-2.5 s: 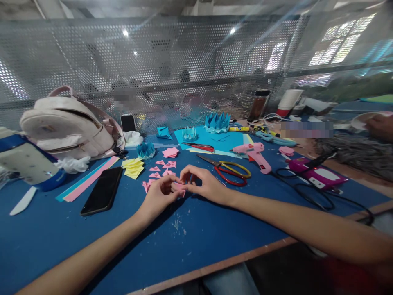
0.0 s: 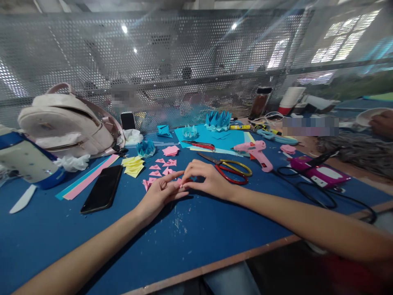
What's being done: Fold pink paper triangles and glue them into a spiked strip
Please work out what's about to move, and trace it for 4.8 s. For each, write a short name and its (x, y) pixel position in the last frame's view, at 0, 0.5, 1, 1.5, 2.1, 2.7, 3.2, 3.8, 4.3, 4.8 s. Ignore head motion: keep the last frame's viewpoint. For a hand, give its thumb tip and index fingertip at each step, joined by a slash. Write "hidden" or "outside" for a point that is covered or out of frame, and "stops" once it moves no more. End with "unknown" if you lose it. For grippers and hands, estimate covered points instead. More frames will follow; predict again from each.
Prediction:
folded pink paper triangle: (181, 186) (182, 185) (182, 186) (182, 187) (184, 187) (184, 190) (184, 188) (182, 187) (201, 231) (184, 199)
folded pink paper triangle: (152, 179) (152, 179) (152, 179) (152, 179) (152, 179) (152, 179) (152, 179) (152, 179) (152, 179) (159, 174)
left hand: (184, 182)/(186, 171) (184, 183)/(185, 170) (185, 184)/(186, 171) (185, 185)/(186, 170) (186, 183)/(180, 167) (191, 189)/(181, 188) (190, 186)/(183, 193) (188, 183)/(182, 190) (197, 227)/(203, 234) (183, 196)/(181, 201)
right hand: (183, 186)/(182, 184) (181, 185)/(183, 182) (181, 186)/(185, 183) (181, 188)/(185, 185) (182, 185)/(184, 184) (182, 189)/(191, 194) (184, 187)/(189, 193) (184, 185)/(194, 191) (162, 177)/(159, 175) (158, 176)/(161, 174)

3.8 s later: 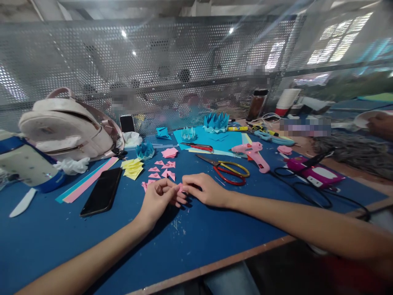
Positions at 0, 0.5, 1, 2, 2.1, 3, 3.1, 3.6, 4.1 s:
pink hot glue gun: (252, 151) (252, 151) (252, 151) (252, 151) (252, 151) (249, 147) (242, 152) (213, 174) (213, 172)
folded pink paper triangle: (181, 188) (199, 232) (182, 200) (179, 188) (178, 186) (171, 187) (172, 186) (173, 190) (173, 190)
folded pink paper triangle: (151, 181) (151, 181) (159, 177) (178, 180) stops
left hand: (186, 185)/(180, 192) (195, 229)/(200, 235) (181, 198)/(180, 202) (180, 187)/(179, 187) (177, 186)/(177, 186) (169, 185)/(168, 188) (170, 185)/(169, 188) (169, 189)/(168, 191) (168, 191)/(168, 192)
right hand: (182, 187)/(192, 193) (160, 179)/(158, 178) (157, 179)/(160, 176) (193, 193)/(184, 190) (215, 184)/(209, 184) (239, 154)/(241, 159) (233, 161)/(235, 171) (206, 183)/(210, 193) (206, 184)/(217, 192)

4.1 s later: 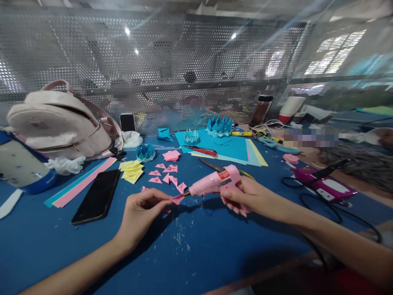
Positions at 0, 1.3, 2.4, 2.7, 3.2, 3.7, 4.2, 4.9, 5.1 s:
right hand: (217, 196)/(227, 204) (218, 192)/(234, 206) (218, 188)/(239, 207) (216, 187)/(230, 204) (216, 193)/(220, 205) (220, 189)/(222, 205) (216, 187)/(229, 203) (217, 183)/(234, 203) (217, 184)/(234, 204)

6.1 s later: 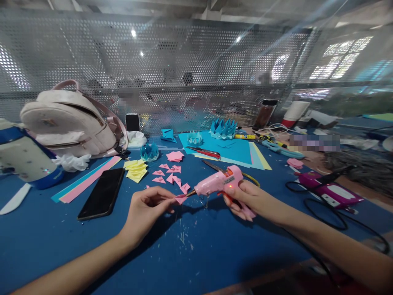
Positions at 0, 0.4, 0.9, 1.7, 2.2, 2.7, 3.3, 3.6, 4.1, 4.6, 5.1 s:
pink hot glue gun: (224, 181) (224, 180) (226, 180) (232, 162) (240, 158) (252, 162) stops
folded pink paper triangle: (181, 199) (181, 199) (181, 198) (187, 209) (189, 215) (177, 197) (167, 184) (167, 186) (169, 188) (174, 191) (173, 188)
folded pink paper triangle: (185, 188) (185, 188) (185, 188) (185, 188) (185, 188) (185, 188) (185, 188) (184, 189) (184, 187) (192, 174) (187, 183)
left hand: (176, 199)/(176, 201) (177, 199)/(176, 200) (176, 199)/(176, 201) (180, 206)/(182, 209) (182, 211)/(184, 215) (174, 195)/(174, 198) (167, 186)/(164, 188) (168, 186)/(165, 188) (170, 188)/(167, 190) (174, 191)/(171, 194) (173, 189)/(170, 193)
right hand: (222, 187)/(231, 206) (222, 184)/(238, 206) (224, 186)/(241, 206) (229, 169)/(235, 171) (239, 164)/(236, 169) (258, 166)/(259, 163) (185, 171)/(184, 173) (186, 191)/(181, 185) (186, 194)/(187, 189) (192, 177)/(194, 175) (188, 179)/(188, 181)

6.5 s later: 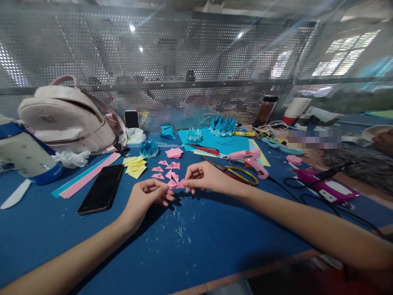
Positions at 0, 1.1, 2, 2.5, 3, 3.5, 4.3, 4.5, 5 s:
folded pink paper triangle: (172, 184) (172, 189) (172, 189) (171, 190) (172, 192) (172, 192) (172, 190) (171, 190) (169, 193)
folded pink paper triangle: (181, 185) (178, 189) (177, 190) (176, 191) (179, 194) stops
right hand: (180, 185)/(186, 185) (177, 190)/(184, 189) (176, 190)/(183, 191) (177, 190)/(179, 189) (177, 190)/(178, 191) (175, 192)/(177, 192) (178, 191)/(182, 191) stops

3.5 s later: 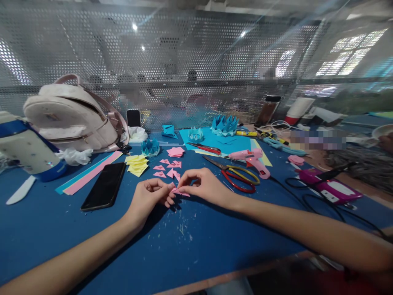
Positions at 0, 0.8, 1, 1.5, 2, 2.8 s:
folded pink paper triangle: (174, 190) (174, 188) (173, 188) (171, 191) (185, 208) (183, 207)
folded pink paper triangle: (183, 193) (182, 190) (182, 190) (180, 192) (190, 203) (187, 201)
left hand: (178, 184)/(172, 193) (177, 188)/(175, 189) (176, 188)/(175, 191) (173, 191)/(173, 194) (183, 209)/(179, 216) unknown
right hand: (177, 190)/(179, 191) (180, 190)/(184, 189) (181, 191)/(185, 190) (181, 192)/(184, 191) (196, 203)/(194, 201) (194, 207)/(186, 203)

